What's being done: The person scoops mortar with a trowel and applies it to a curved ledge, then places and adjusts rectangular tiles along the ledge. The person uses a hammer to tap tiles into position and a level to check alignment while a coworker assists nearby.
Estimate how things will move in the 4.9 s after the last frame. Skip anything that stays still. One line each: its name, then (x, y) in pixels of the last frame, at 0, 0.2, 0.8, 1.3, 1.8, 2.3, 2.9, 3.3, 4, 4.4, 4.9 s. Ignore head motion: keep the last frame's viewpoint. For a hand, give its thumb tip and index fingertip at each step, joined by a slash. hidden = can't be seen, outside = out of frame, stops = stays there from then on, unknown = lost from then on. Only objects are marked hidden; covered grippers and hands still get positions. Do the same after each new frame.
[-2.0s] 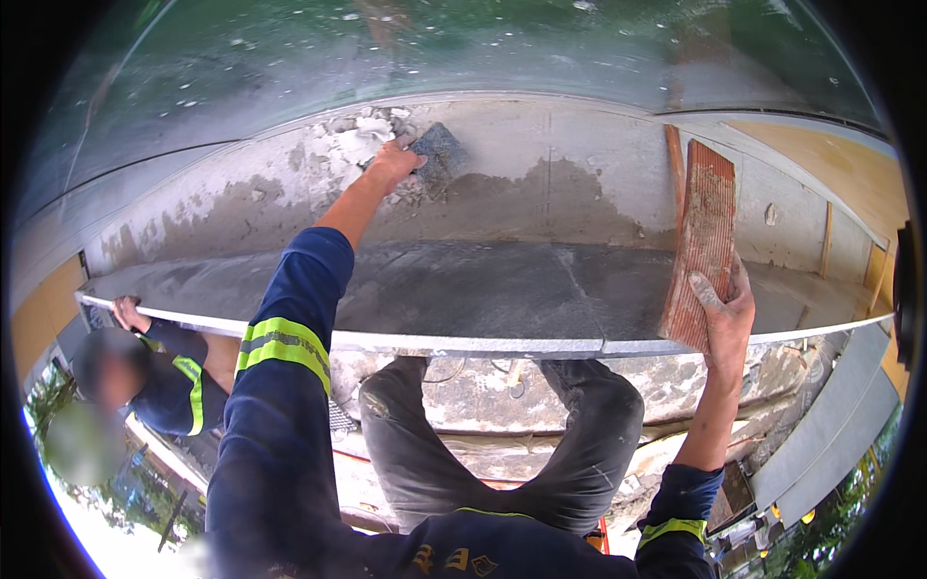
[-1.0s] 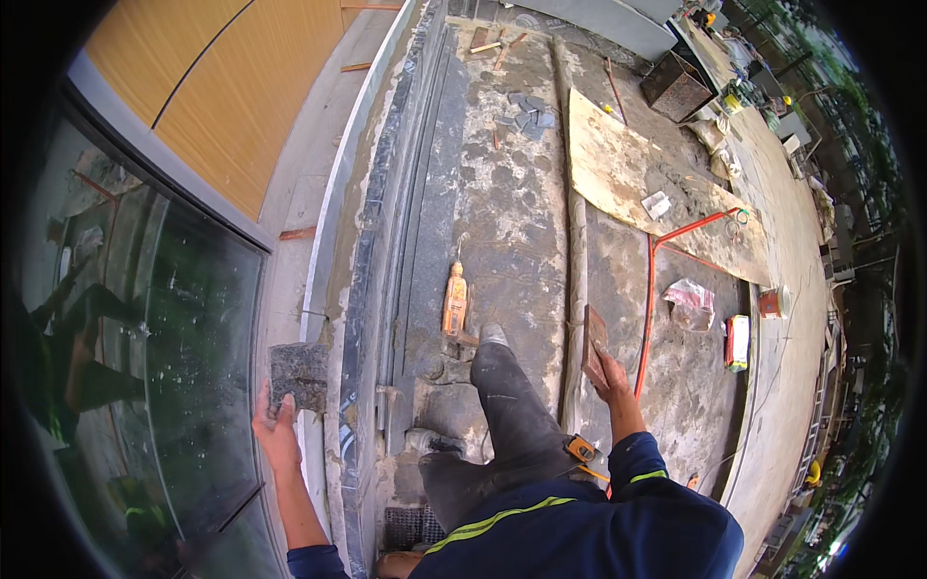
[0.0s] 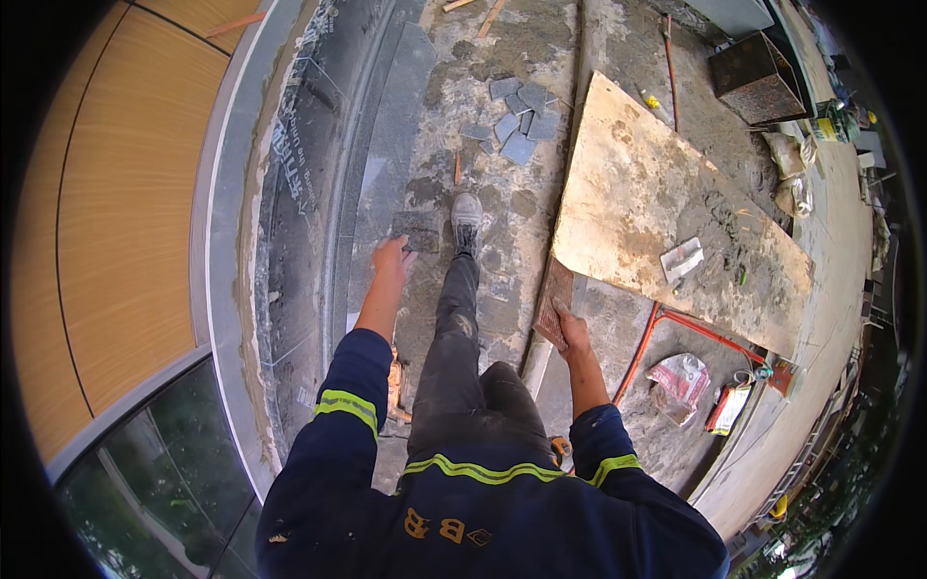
reddish-brown grooved plank: (553, 301) (544, 213) (550, 131) (553, 137) (544, 137) (549, 138) (521, 155) (430, 255) (334, 508) (303, 517) (270, 529)
dark square stone tile piece: (416, 232) (437, 158) (473, 92) (473, 92) (473, 92) (473, 92) hidden hidden hidden hidden hidden
stack of grey stone offcuts: (495, 130) (495, 130) (495, 130) (508, 131) (500, 130) (503, 129) (529, 193) (442, 357) (385, 517) (340, 545) (303, 548)
left hand: (405, 239)/(398, 236) (429, 160)/(424, 163) (467, 146)/(471, 130) (514, 141)/(496, 122) (505, 138)/(485, 125) (511, 127)/(498, 128) (533, 189)/(536, 188) (446, 355)/(434, 341) (377, 538)/(376, 509) (335, 557)/(333, 536) (301, 555)/(297, 538)
right hand: (556, 301)/(547, 308) (547, 211)/(541, 222) (552, 134)/(553, 140) (555, 138)/(554, 146) (544, 135)/(542, 145) (550, 138)/(548, 147) (527, 150)/(513, 168) (424, 262)/(428, 266) (331, 511)/(340, 508) (305, 522)/(311, 517) (270, 534)/(274, 526)

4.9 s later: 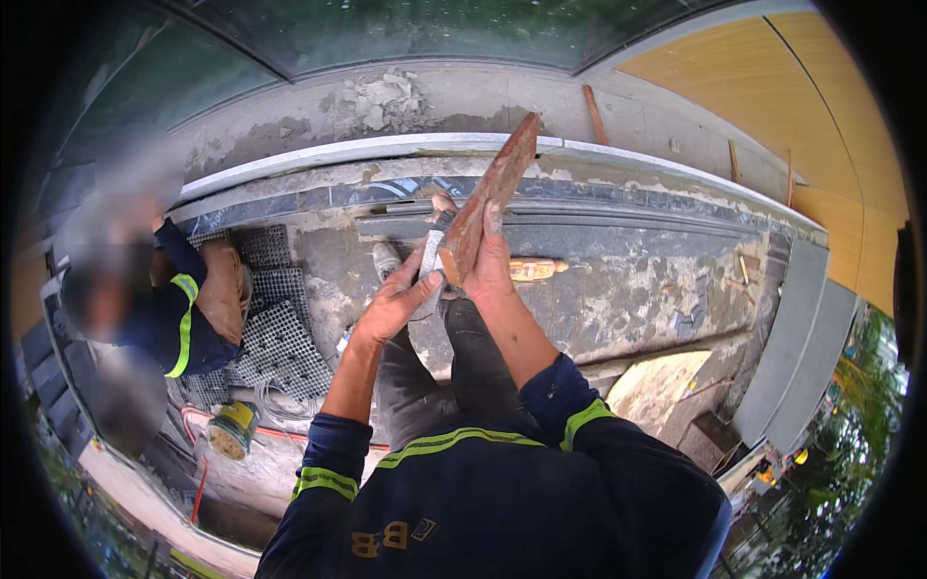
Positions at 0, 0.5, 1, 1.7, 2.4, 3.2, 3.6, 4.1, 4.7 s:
reddish-brown grooved plank: (488, 200) (547, 263) (559, 246) (571, 102) (501, 111) (487, 128) stops
stack of grey stone offcuts: (430, 268) (392, 207) (424, 116) (475, 81) stops
left hand: (434, 275)/(438, 245) (379, 214)/(395, 200) (413, 134)/(398, 104) (466, 89)/(470, 74) (467, 77)/(449, 83) (474, 79)/(459, 87) (478, 89)/(453, 88) (477, 108)/(462, 114) (470, 72)/(455, 79)
right hand: (497, 207)/(461, 193) (535, 268)/(529, 261) (543, 259)/(539, 252) (572, 95)/(573, 105) (499, 111)/(502, 114) (482, 105)/(495, 115) stops

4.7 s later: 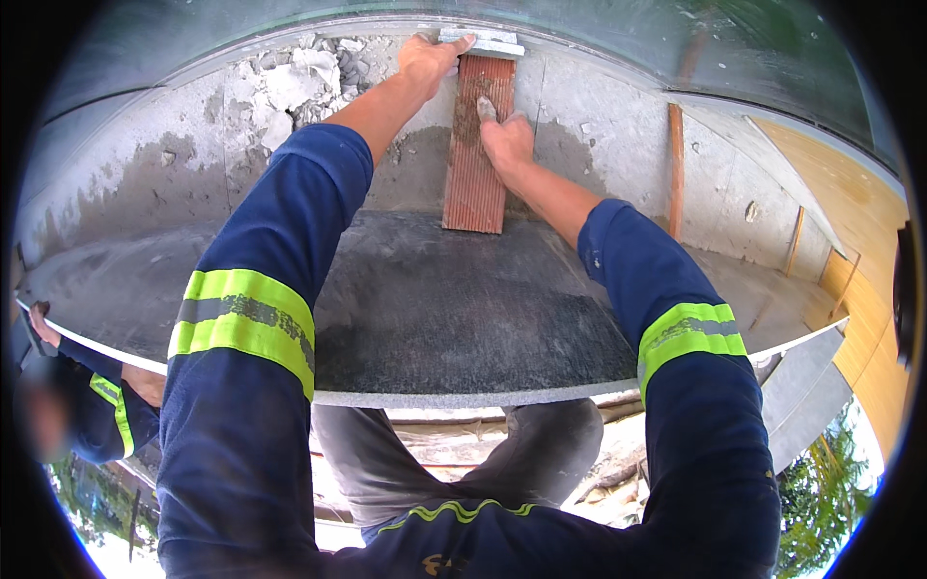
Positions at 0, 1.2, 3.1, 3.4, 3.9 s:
reddish-brown grooved plank: (478, 145) (482, 146) (500, 154) (498, 162) (494, 150)
left hand: (472, 40)/(444, 47) (429, 51)/(423, 36) (458, 40)/(453, 47) (461, 38)/(452, 46) (499, 159)/(459, 138)
right hand: (483, 113)/(504, 125) (485, 106)/(507, 124) (511, 124)/(520, 121) (507, 124)/(519, 125) (492, 117)/(518, 125)

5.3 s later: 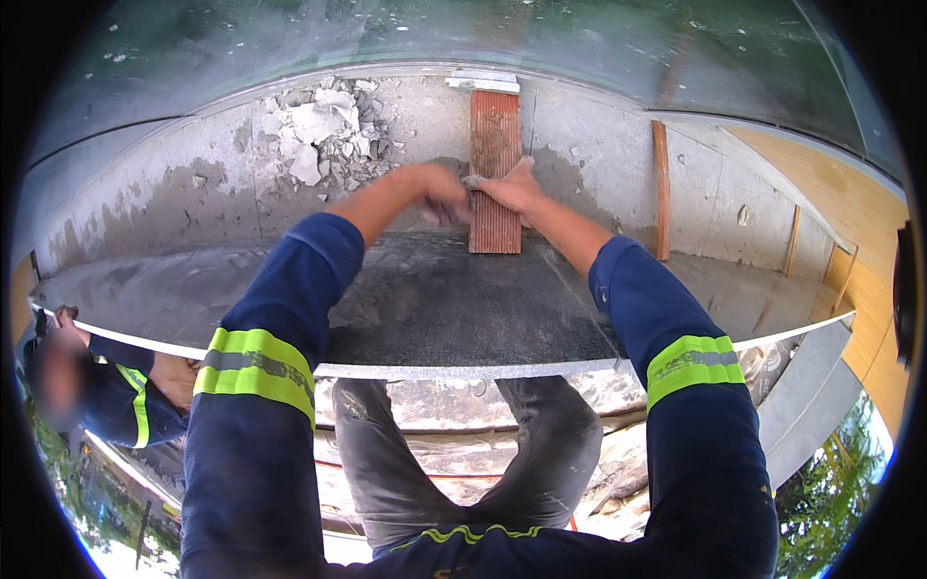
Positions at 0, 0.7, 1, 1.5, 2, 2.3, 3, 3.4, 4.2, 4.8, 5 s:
reddish-brown grooved plank: (495, 171) (490, 183) (493, 174) (493, 173) (491, 170) (489, 171) (478, 161) (481, 164) (486, 183) stops
claw hammer: hidden hidden hidden hidden hidden hidden hidden hidden (386, 419) (383, 375) (365, 479)
left hand: (475, 204)/(460, 195) (479, 77)/(450, 90) (481, 77)/(449, 89) (491, 99)/(440, 83) (479, 170)/(455, 170) (491, 195)/(469, 191) (479, 212)/(441, 174) (471, 215)/(449, 186) (328, 440)/(342, 432) (296, 432)/(302, 421) (332, 441)/(326, 415)
right hand: (470, 181)/(518, 167) (460, 188)/(514, 176) (465, 185)/(517, 174) (461, 186)/(514, 173) (461, 181)/(518, 168) (469, 187)/(503, 175) (722, 404)/(714, 397) (546, 451)/(542, 451) (441, 453)/(451, 441) (403, 305)/(411, 312) (424, 375)/(441, 369)

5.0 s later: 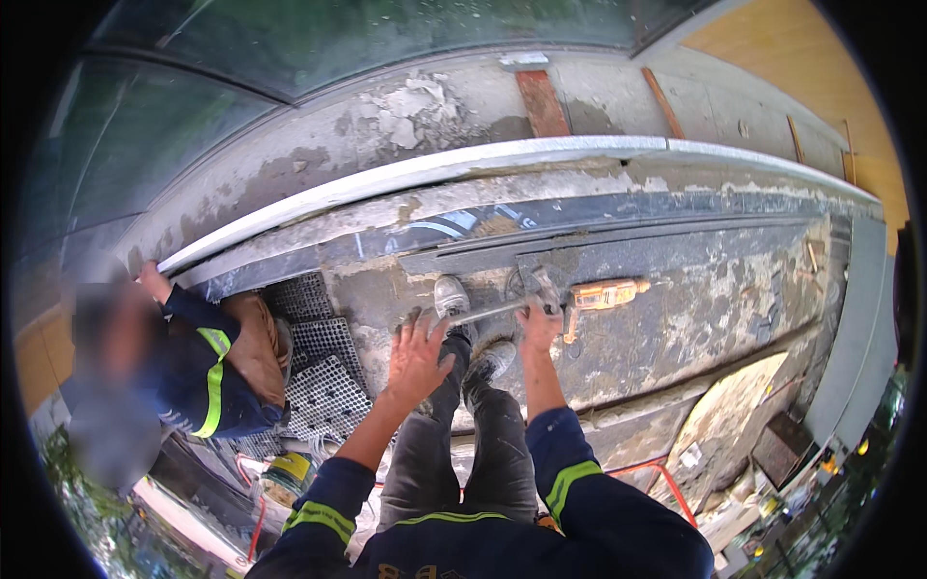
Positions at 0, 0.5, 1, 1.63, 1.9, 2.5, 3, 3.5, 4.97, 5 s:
reddish-brown grooved plank: (542, 104) (542, 104) (542, 104) (540, 121) (539, 123) (540, 122) (540, 124) (541, 126) (544, 115) (544, 115)
claw hammer: (507, 303) outside (752, 85) (613, 83) (610, 77) (610, 77) (616, 73) (614, 78) (693, 86) (691, 86)
left hand: (449, 357)/(444, 321) (547, 405)/(547, 373) (543, 124)/(525, 109) (550, 129)/(517, 131) (546, 132)/(513, 129) (547, 134)/(515, 134) (547, 133)/(516, 130) (545, 133)/(513, 127) (620, 170)/(607, 180) (617, 171)/(604, 180)
right hand: (528, 296)/(541, 295) (622, 345)/(617, 335) (734, 142)/(742, 142) (606, 135)/(609, 131) (590, 142)/(596, 138) (590, 148)/(596, 142) (592, 149)/(599, 145) (590, 150)/(594, 145) (693, 119)/(692, 118) (691, 121)/(691, 120)

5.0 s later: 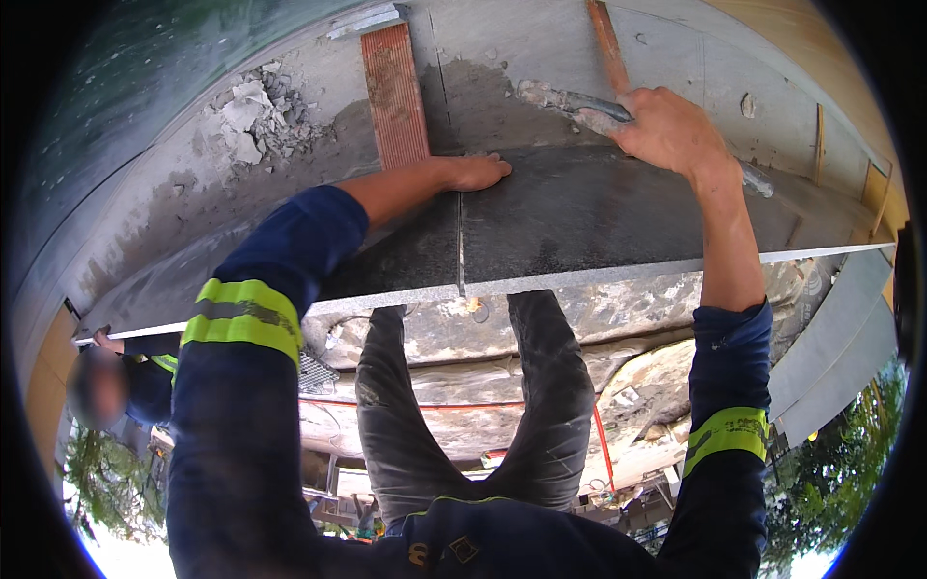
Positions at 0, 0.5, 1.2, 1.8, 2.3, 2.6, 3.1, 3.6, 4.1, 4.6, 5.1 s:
claw hammer: (608, 111) (615, 124) (641, 331) (610, 327) (449, 112) (443, 117) (452, 126) (458, 129) (609, 159) (675, 243) (681, 260)
left hand: (507, 168)/(498, 166) (464, 223)/(471, 199) (472, 279)/(468, 236) (461, 276)/(466, 238) (490, 283)/(480, 245) (472, 278)/(476, 244) (470, 281)/(475, 245) (467, 277)/(477, 242) (400, 278)/(408, 230) (306, 289)/(302, 245) (308, 293)/(310, 244)
right hand: (625, 133)/(634, 122) (617, 134)/(634, 127) (622, 354)/(643, 371) (581, 353)/(600, 362) (434, 128)/(475, 109) (431, 134)/(461, 117) (447, 139)/(469, 124) (463, 143)/(476, 130) (618, 189)/(635, 169) (643, 224)/(643, 231) (669, 203)/(664, 226)

